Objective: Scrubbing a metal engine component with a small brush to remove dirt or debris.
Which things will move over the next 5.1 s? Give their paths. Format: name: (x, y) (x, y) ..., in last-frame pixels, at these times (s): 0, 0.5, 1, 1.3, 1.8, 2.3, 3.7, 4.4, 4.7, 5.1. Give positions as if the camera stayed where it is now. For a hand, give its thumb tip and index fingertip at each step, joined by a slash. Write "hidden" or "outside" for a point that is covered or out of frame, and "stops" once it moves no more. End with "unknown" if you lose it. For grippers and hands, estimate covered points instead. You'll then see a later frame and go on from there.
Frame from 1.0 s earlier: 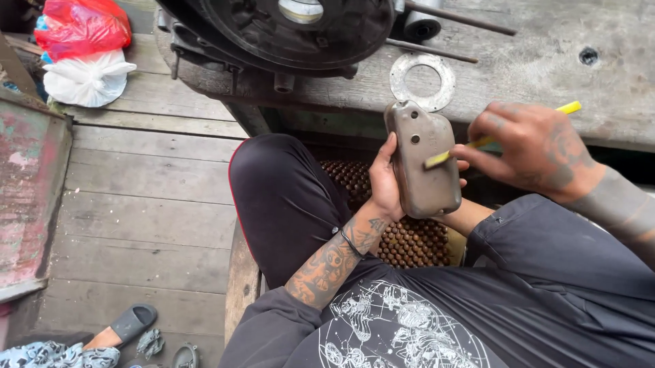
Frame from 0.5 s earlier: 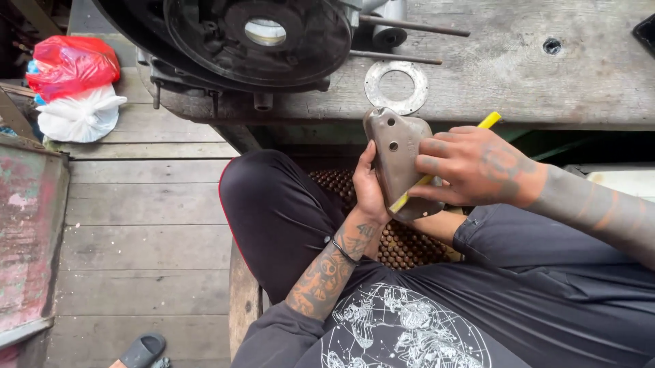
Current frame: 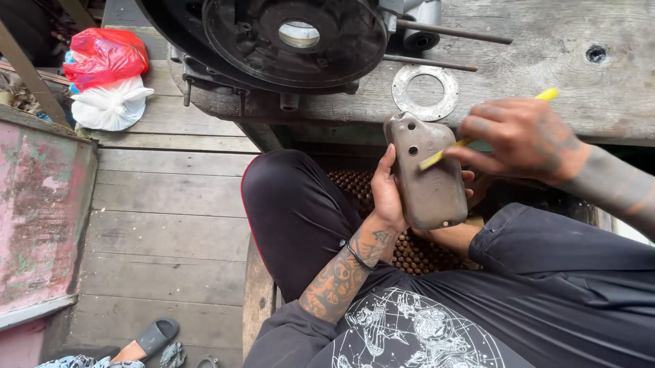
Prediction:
small yellow-handled brush: (488, 130) (488, 161) (511, 151) (494, 171) (504, 137) (496, 155) (502, 148) (493, 148) stops
right hand: (449, 150)/(473, 137) (447, 182)/(475, 170) (462, 169)/(488, 153) (447, 194)/(477, 178) (461, 154)/(485, 135) (453, 176)/(479, 160) (463, 170)/(485, 153) (455, 168)/(476, 156) (451, 166)/(472, 151) (457, 168)/(477, 155)

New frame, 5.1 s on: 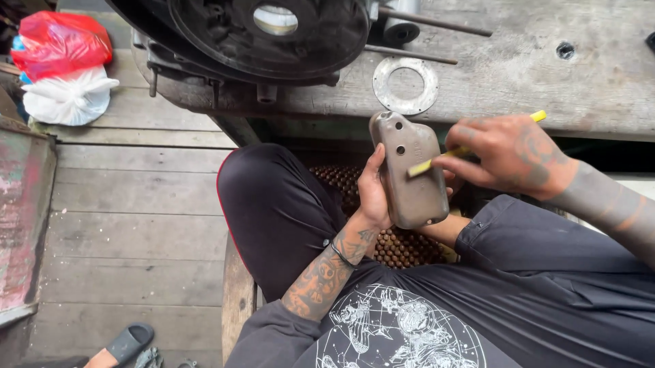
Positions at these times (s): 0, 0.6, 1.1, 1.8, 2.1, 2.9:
grey metal engine cover: (410, 171) (412, 170) (414, 170) (420, 125) (438, 108) (453, 83)
small yellow-handled brush: (477, 144) (479, 138) (474, 152) (468, 120) (490, 98) (503, 64)
left hand: (380, 147)/(429, 141) (383, 147)/(431, 141) (386, 146)/(430, 139) (389, 130)/(431, 108) (418, 127)/(457, 115) (485, 212)/(499, 194)
right hand: (439, 163)/(460, 150) (440, 154)/(463, 144) (435, 174)/(459, 159) (434, 167)/(439, 93) (460, 147)/(457, 78) (477, 77)/(486, 44)

